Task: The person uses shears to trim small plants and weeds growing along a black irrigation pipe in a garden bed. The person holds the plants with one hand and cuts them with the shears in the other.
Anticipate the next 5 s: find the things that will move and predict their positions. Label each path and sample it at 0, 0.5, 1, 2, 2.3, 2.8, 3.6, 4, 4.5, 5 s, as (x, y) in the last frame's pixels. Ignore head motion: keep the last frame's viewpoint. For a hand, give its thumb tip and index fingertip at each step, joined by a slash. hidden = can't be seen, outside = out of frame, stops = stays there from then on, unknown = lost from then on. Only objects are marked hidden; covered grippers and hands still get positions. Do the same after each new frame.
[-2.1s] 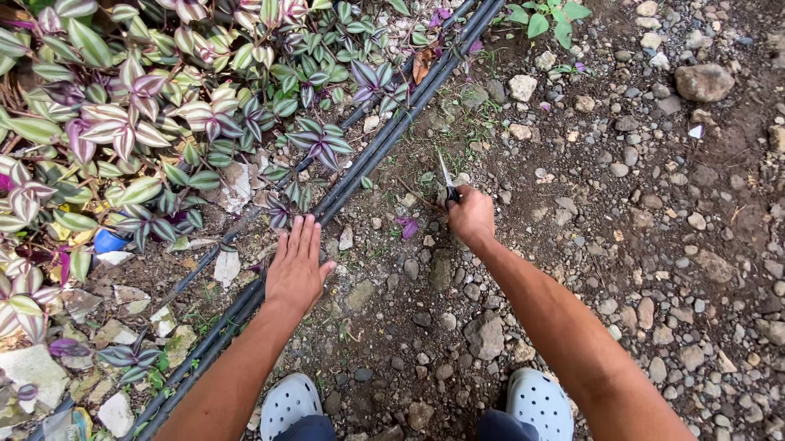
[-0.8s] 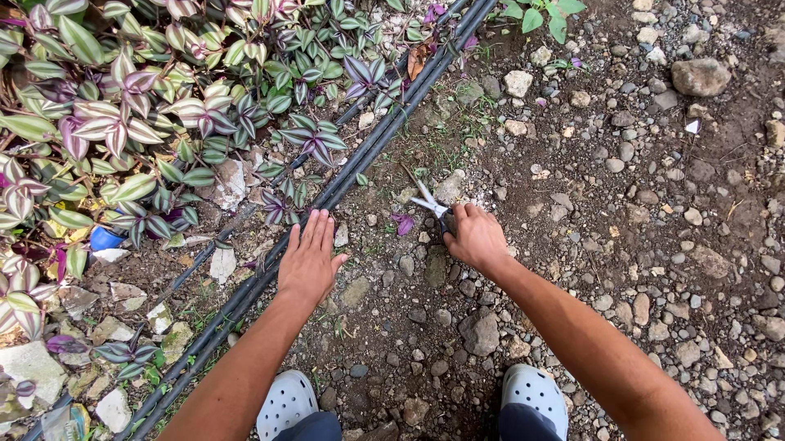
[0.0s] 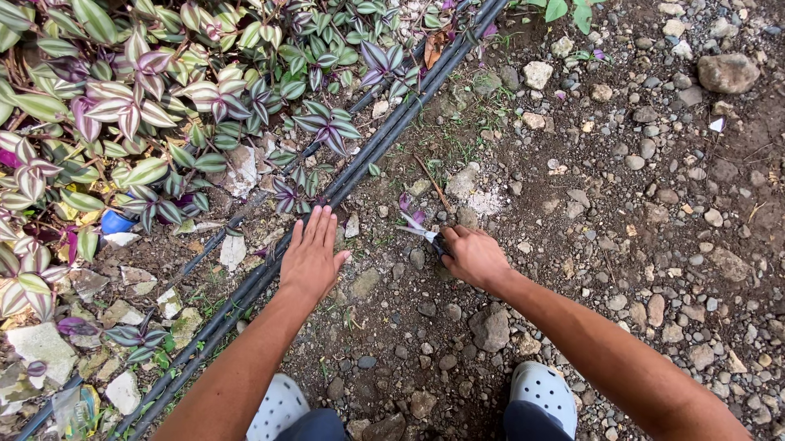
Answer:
black-handled scissors: (429, 236) (427, 250) (416, 247) (407, 255) (404, 263) (395, 260) (393, 259) (398, 278) (408, 260) (408, 252)
right hand: (445, 248)/(445, 225) (440, 252)/(433, 232) (430, 258)/(426, 233) (426, 270)/(417, 243) (426, 277)/(416, 251) (418, 269)/(406, 250) (415, 270)/(405, 252) (427, 279)/(408, 263) (442, 264)/(421, 247) (435, 264)/(426, 248)

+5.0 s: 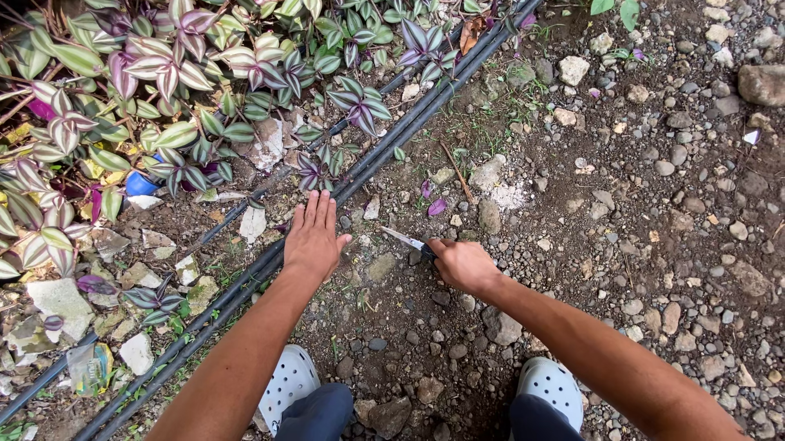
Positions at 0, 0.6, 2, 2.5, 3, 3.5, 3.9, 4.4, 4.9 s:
black-handled scissors: (417, 245) (441, 226) (475, 182) (463, 167) (466, 153) (492, 161) (511, 175) (458, 196) (396, 210)
left hand: (349, 234)/(332, 199) (352, 231)/(332, 197) (360, 211)/(341, 174) (362, 203)/(348, 163) (365, 206)/(348, 167) (363, 209)/(347, 170) (355, 216)/(340, 176) (354, 248)/(336, 205) (126, 348)/(50, 290)
right hand: (444, 259)/(436, 242) (457, 242)/(459, 212) (486, 201)/(494, 192) (476, 184)/(478, 162) (472, 176)/(483, 156) (495, 181)/(507, 168) (514, 196)/(522, 187) (479, 218)/(475, 204) (391, 237)/(387, 212)

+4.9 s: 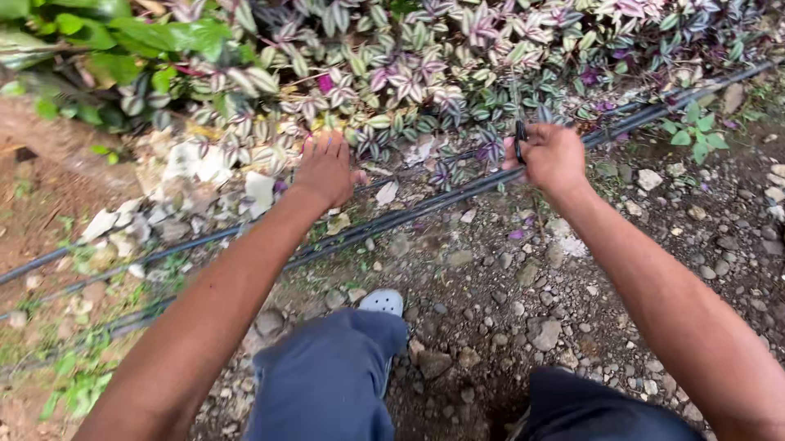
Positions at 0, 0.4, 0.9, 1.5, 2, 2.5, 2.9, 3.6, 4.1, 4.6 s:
black-handled scissors: (520, 140) (390, 171) (373, 260) (364, 274) (353, 259) (359, 269) (371, 301) (370, 304) (429, 291) (437, 315)
left hand: (365, 173)/(342, 138) (295, 235)/(278, 205) (283, 317)/(259, 288) (304, 311)/(280, 286) (310, 312)/(288, 289) (311, 312)/(290, 289) (311, 312)/(291, 290) (324, 313)/(304, 290) (382, 282)/(362, 249) (423, 278)/(403, 243)
right hand: (515, 149)/(513, 143) (403, 183)/(396, 168) (385, 270)/(391, 261) (370, 288)/(376, 280) (360, 274)/(366, 267) (364, 282)/(368, 277) (378, 305)/(383, 301) (379, 322)/(387, 311) (430, 311)/(446, 305) (446, 325)/(447, 324)

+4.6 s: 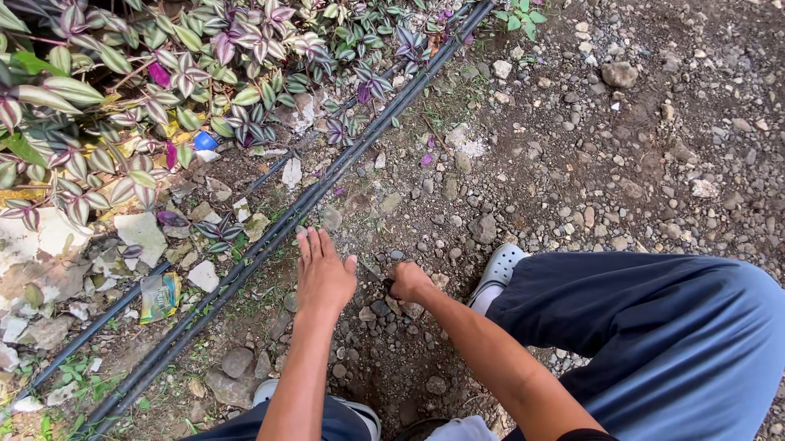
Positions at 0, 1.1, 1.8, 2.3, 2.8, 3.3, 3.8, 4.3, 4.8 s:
black-handled scissors: (385, 282) (349, 267) (352, 261) (345, 289) (340, 293) (324, 280) (310, 282) stops
left hand: (351, 258)/(316, 230) (304, 313)/(271, 295) (302, 323)/(271, 306) (272, 306)/(233, 290) (264, 306)/(226, 298) (264, 306)/(225, 301) stops
right hand: (397, 288)/(398, 286) (359, 281)/(360, 264) (359, 281)/(367, 258) (357, 304)/(360, 284) (354, 311)/(354, 289) (338, 295)/(340, 269) (325, 296)/(321, 270) (316, 297)/(315, 276) (320, 295)/(316, 278)

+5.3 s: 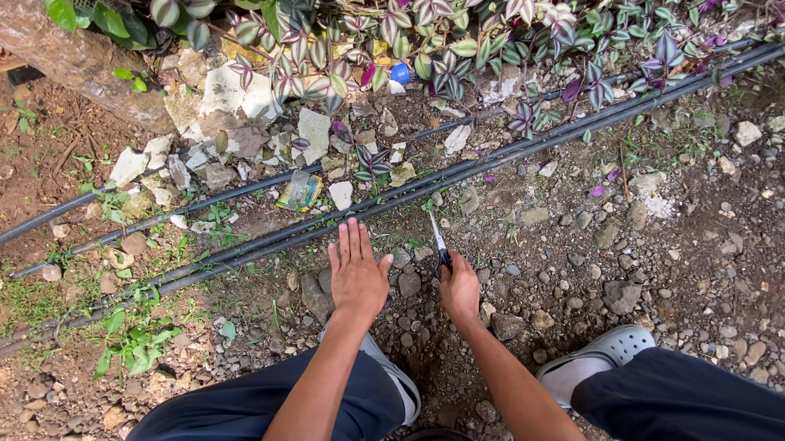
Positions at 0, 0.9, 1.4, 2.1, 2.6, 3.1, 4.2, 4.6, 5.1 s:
black-handled scissors: (442, 246) (427, 250) (467, 230) (478, 219) (510, 233) (489, 269) (689, 276) outside outside
left hand: (387, 253)/(358, 225) (396, 256)/(367, 223) (396, 257)/(367, 224) (401, 256)/(371, 221) (425, 244)/(395, 203) (462, 256)/(437, 210) (625, 300)/(607, 230) (656, 345)/(598, 251) outside/(659, 346)
right hand: (447, 267)/(453, 252) (434, 271)/(439, 256) (463, 249)/(480, 237) (478, 239)/(485, 229) (500, 252)/(517, 244) (480, 287)/(502, 280) (659, 296)/(712, 296) outside outside

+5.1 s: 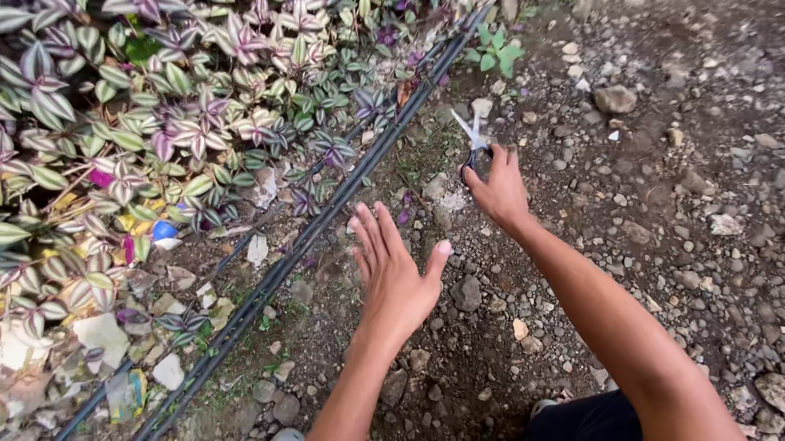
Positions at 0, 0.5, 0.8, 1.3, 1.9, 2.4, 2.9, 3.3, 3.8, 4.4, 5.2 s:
black-handled scissors: (477, 143) (467, 198) (442, 243) (439, 341) (370, 411) (369, 424) (485, 389) (585, 342) (634, 287) (690, 223) (682, 150)
dark bucket topped with white cloth: (429, 431) (429, 431) (429, 431) (429, 431) outside outside (448, 439) (529, 368) (574, 297) (642, 233) (637, 186)
left hand: (438, 251)/(370, 215) (335, 297)/(269, 283) (303, 388)/(246, 395) outside outside outside outside (523, 386)/(481, 365) (560, 309)/(521, 283) (621, 241)/(581, 223) (609, 178)/(573, 156)
right hand: (464, 170)/(498, 147) (456, 210)/(465, 202) (441, 260)/(444, 250) (437, 342)/(435, 350) (368, 419)/(378, 414) (369, 434)/(377, 437) (484, 397)/(488, 397) (589, 348)/(577, 351) (635, 285)/(617, 287) (694, 226)/(673, 234) (677, 167)/(694, 154)

